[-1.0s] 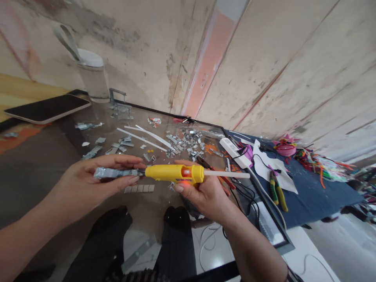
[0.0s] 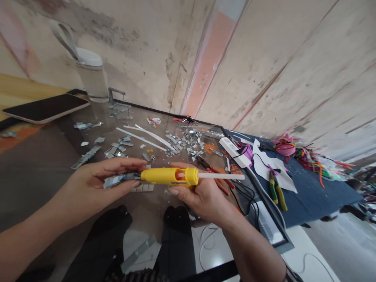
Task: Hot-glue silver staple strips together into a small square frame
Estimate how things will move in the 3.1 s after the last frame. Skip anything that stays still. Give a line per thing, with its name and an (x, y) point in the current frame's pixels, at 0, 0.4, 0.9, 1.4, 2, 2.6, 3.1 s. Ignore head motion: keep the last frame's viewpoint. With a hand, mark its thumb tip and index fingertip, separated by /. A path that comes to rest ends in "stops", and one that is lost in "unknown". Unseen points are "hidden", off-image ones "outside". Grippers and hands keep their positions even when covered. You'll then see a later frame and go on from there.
yellow hot glue gun: (170, 176) (171, 176) (185, 166) (172, 174) (166, 178) (158, 180) (157, 181)
L-shaped silver staple frame: (119, 179) (121, 181) (124, 171) (100, 163) (115, 161) (108, 157) (106, 156)
left hand: (138, 180)/(143, 166) (139, 181)/(145, 168) (133, 173)/(136, 163) (125, 168)/(120, 158) (129, 172)/(127, 164) (119, 169)/(122, 158) (120, 166)/(121, 156)
right hand: (170, 190)/(171, 165) (170, 191)/(170, 166) (183, 176)/(180, 172) (173, 185)/(170, 182) (167, 188)/(169, 189) (157, 188)/(160, 189) (154, 190)/(160, 190)

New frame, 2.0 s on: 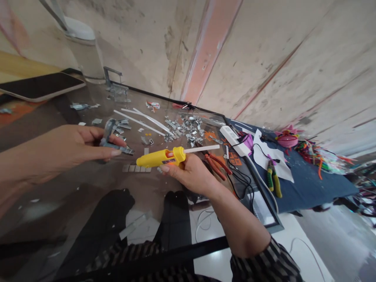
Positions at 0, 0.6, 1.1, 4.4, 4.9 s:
yellow hot glue gun: (162, 158) (154, 161) stops
L-shaped silver staple frame: (109, 139) (102, 136) (101, 134) hidden (101, 131)
left hand: (123, 150)/(123, 145) (114, 147)/(118, 139) (115, 144)/(117, 137) unknown
right hand: (162, 167)/(164, 169) (152, 168)/(156, 170) (150, 170)/(156, 171) (147, 170)/(153, 171) (148, 168)/(154, 169)

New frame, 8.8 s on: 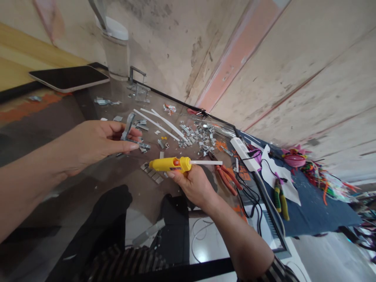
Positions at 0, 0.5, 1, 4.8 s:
yellow hot glue gun: (170, 164) (171, 164) (172, 164) (224, 161)
segmented silver staple strip: (152, 173) (152, 173) (152, 173) (159, 179)
right hand: (168, 173)/(169, 171) (169, 172)/(170, 173) (169, 172)/(169, 170) (165, 181)/(164, 176)

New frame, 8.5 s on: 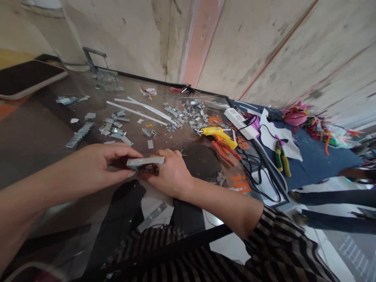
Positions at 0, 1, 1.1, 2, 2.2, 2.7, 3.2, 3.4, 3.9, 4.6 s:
left hand: (135, 170)/(142, 163) (139, 170)/(141, 169) (139, 170)/(140, 168) (139, 169)/(138, 165) (139, 170)/(138, 165) (137, 169)/(136, 164) stops
right hand: (139, 173)/(146, 166) (141, 175)/(147, 168) (139, 178)/(147, 168) (187, 147)/(183, 142) (185, 147)/(176, 139) (184, 129)/(176, 139) (191, 134)/(186, 125) (186, 135)/(183, 134) (176, 150)/(175, 152) (188, 132)/(180, 128)

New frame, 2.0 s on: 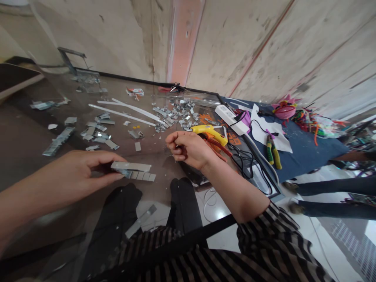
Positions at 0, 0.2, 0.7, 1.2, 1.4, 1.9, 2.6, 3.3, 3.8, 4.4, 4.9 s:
right hand: (175, 147)/(169, 142) (173, 147)/(162, 139) (171, 129)/(162, 139) (179, 133)/(173, 125) (173, 135)/(170, 134) (165, 151)/(165, 152) (175, 131)/(166, 128) (156, 172)/(159, 168) (147, 187)/(154, 172) (145, 184)/(153, 174) (146, 182)/(153, 174)

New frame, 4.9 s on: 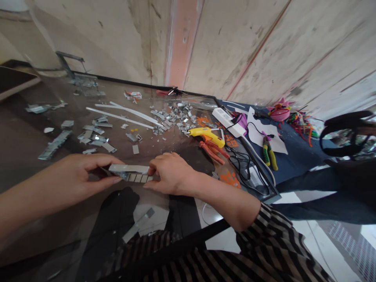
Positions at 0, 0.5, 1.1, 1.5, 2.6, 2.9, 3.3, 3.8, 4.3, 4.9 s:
L-shaped silver staple frame: (124, 169) (120, 168) (119, 165) (123, 164) (134, 161) (134, 161) (133, 160) (133, 161) (133, 161) (122, 164)
segmented silver staple strip: (138, 178) (135, 183) (130, 188) (130, 187) hidden hidden hidden hidden hidden (130, 188)
left hand: (123, 177)/(123, 171) (118, 182)/(121, 176) (122, 168)/(126, 160) unknown
right hand: (144, 185)/(151, 177) (142, 189)/(150, 184) (141, 186)/(146, 186) (141, 184)/(144, 185) (128, 171)/(148, 173) (124, 170)/(145, 171) (124, 168)/(145, 170) (121, 167)/(148, 168) (124, 167)/(145, 168) (137, 160)/(138, 165)

